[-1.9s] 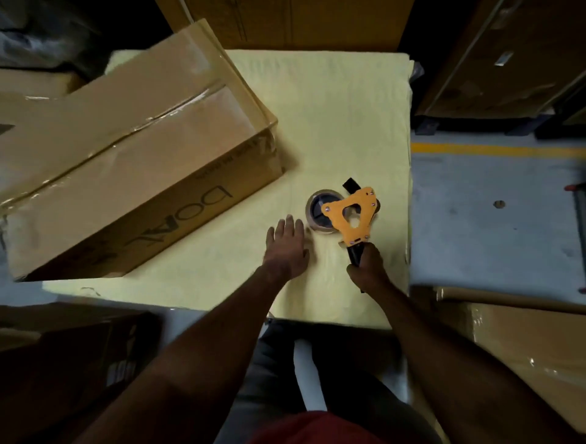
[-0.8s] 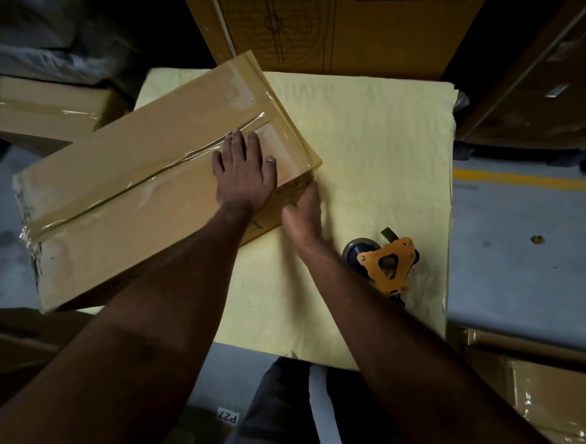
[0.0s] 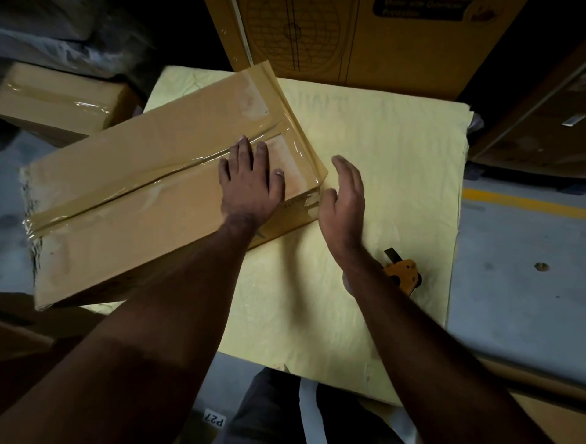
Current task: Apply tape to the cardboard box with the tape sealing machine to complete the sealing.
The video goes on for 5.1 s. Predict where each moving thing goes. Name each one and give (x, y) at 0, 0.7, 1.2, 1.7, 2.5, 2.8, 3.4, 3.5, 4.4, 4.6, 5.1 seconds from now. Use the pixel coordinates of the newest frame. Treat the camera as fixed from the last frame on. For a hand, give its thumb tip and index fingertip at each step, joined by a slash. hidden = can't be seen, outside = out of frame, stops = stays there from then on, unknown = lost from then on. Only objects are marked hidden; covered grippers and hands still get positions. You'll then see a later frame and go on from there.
left hand: (275, 170)/(256, 145) (276, 170)/(258, 145) (276, 168)/(258, 144) (276, 168)/(259, 143) (277, 169)/(259, 144) (276, 168)/(259, 145) (278, 170)/(260, 145) (277, 169)/(259, 145) (260, 179)/(244, 154) (240, 188)/(219, 164) (263, 189)/(240, 160)
right hand: (334, 192)/(338, 160) (276, 122)/(290, 100) (258, 92)/(274, 75) (261, 69)/(279, 75) (262, 82)/(277, 95) (255, 86)/(266, 76) (263, 77)/(270, 68) (265, 92)/(271, 84) (262, 174)/(249, 149) (243, 180)/(229, 158) (287, 151)/(286, 123)

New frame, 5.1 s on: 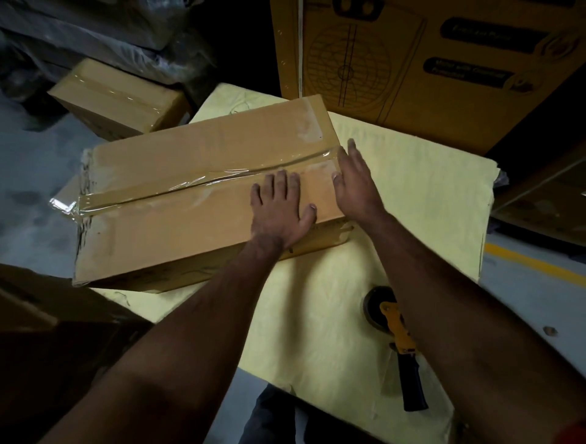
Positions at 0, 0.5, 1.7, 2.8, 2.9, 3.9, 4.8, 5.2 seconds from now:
long cardboard box with boAt logo: (209, 192) (209, 192) (215, 195) (243, 184) (234, 184) (187, 204) (175, 198) (176, 197)
left hand: (312, 204)/(290, 174) (341, 224)/(318, 177) (353, 225)/(325, 196) (188, 304)/(221, 269) (183, 286)/(189, 264) (166, 316)/(144, 260) (246, 269)/(239, 218) (293, 236)/(268, 189)
right hand: (336, 173)/(338, 149) (361, 203)/(363, 213) (362, 266)/(359, 239) (274, 250)/(300, 215) (248, 262)/(267, 235) (239, 287)/(249, 229) (259, 219)/(282, 177) (268, 176)/(283, 176)

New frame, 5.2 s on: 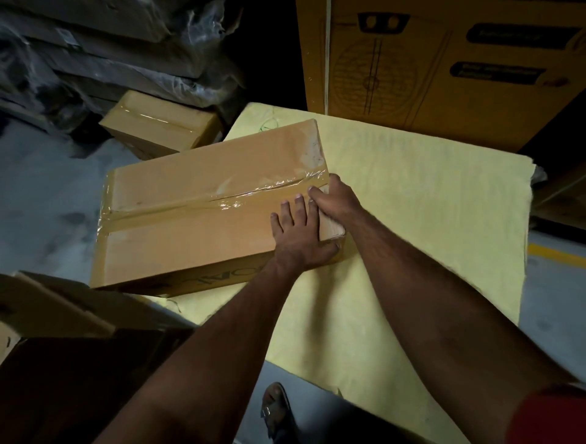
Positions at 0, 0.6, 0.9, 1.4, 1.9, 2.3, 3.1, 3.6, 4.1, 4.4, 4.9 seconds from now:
orange tape dispenser with brown tape roll: (461, 329) (461, 329) (461, 329) (461, 329) (462, 331) (474, 310) (371, 28) (297, 37) (326, 42) (335, 46) (323, 58)
left hand: (338, 241)/(311, 197) (333, 244)/(310, 198) (332, 244)/(309, 197) (395, 337)/(394, 292) (425, 394)/(417, 370) (423, 367)/(415, 352) (311, 67)/(361, 96) (282, 68)/(311, 86) (311, 98)/(313, 98) (304, 67)/(318, 94) (312, 107)/(311, 112)
right hand: (310, 186)/(322, 184) (323, 188)/(332, 191) (322, 194)/(324, 206) (402, 328)/(416, 314) (448, 380)/(468, 371) (454, 360)/(467, 347) (370, 136)/(367, 140) (317, 127)/(315, 129) (333, 124)/(330, 125) (340, 126)/(336, 127) (336, 134)/(333, 136)

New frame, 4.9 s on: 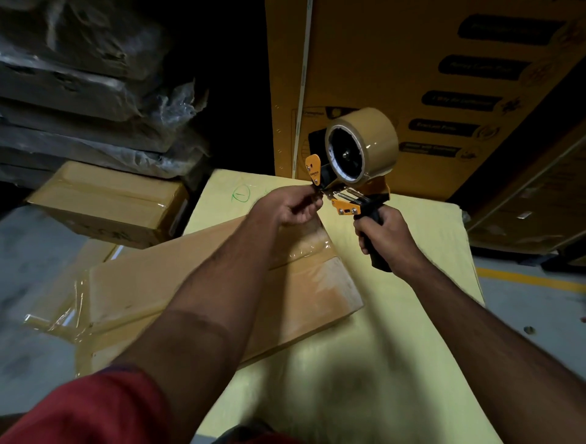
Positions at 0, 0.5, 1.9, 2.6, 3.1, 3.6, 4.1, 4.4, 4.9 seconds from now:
orange tape dispenser with brown tape roll: (355, 172) (352, 217) (350, 235) (358, 260) (379, 285) (396, 328) (399, 329) (393, 352) (380, 345)
left hand: (317, 193)/(319, 198) (304, 184)/(297, 192) (297, 192)/(288, 200) (321, 222)/(290, 200) (334, 269)/(306, 233) (344, 278)/(343, 250) (348, 316)/(347, 283) stops
right hand: (358, 223)/(357, 226) (356, 259)/(362, 267) (347, 273)/(350, 275) (360, 298)/(364, 301) (379, 333)/(386, 339) (399, 379)/(408, 387) (405, 381)/(416, 390) (407, 402)/(411, 400) (392, 392)/(394, 386)

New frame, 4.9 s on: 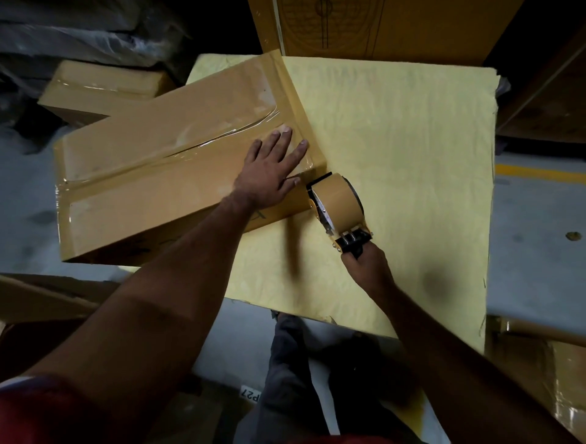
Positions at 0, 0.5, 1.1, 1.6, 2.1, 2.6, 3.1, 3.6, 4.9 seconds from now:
orange tape dispenser with brown tape roll: (339, 213) (330, 200) (327, 196) (398, 204) (422, 236) (404, 229) stops
left hand: (298, 178)/(300, 142) (295, 176)/(300, 137) (286, 171)/(299, 134) (340, 265)/(344, 228) (390, 284)/(387, 250) (293, 156)/(287, 138) (272, 138)/(261, 120) (271, 138)/(262, 117) (270, 133)/(258, 117)
right hand: (345, 255)/(351, 252) (326, 239)/(327, 238) (321, 238)/(324, 242) (383, 260)/(388, 251) (427, 272)/(438, 268) (324, 188)/(317, 182) (283, 178)/(291, 169) (306, 184)/(325, 165) (267, 116)/(278, 101)

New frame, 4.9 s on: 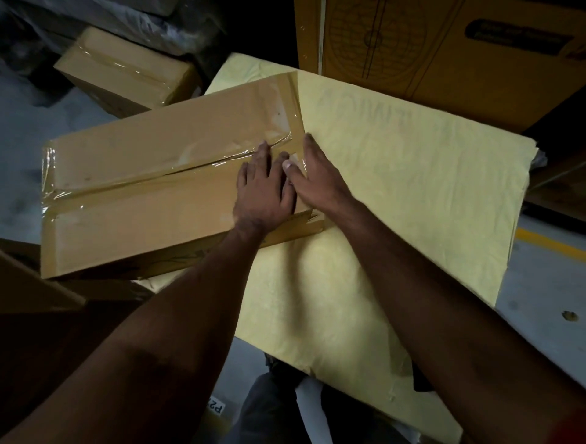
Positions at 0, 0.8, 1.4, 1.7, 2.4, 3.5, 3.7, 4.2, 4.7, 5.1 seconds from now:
long cardboard box with boAt logo: (179, 179) (179, 179) (179, 179) (179, 179) (179, 179) (179, 179) (179, 179) (179, 179) (185, 194) (197, 219)
left hand: (289, 179)/(280, 155) (291, 179)/(279, 151) (291, 178)/(279, 153) (291, 181)/(280, 154) (291, 179)/(280, 155) (292, 180)/(281, 154) (292, 180)/(281, 154) (292, 178)/(281, 155) (301, 219)/(297, 190) (298, 300)/(279, 250)
right hand: (290, 160)/(305, 142) (278, 86)/(290, 83) (294, 63)/(309, 72) (248, 73)/(270, 73) (288, 120)/(297, 104) (282, 109)/(287, 90) (269, 70)/(283, 60) (297, 137)/(306, 121) (312, 207)/(320, 234) (315, 217)/(324, 219)

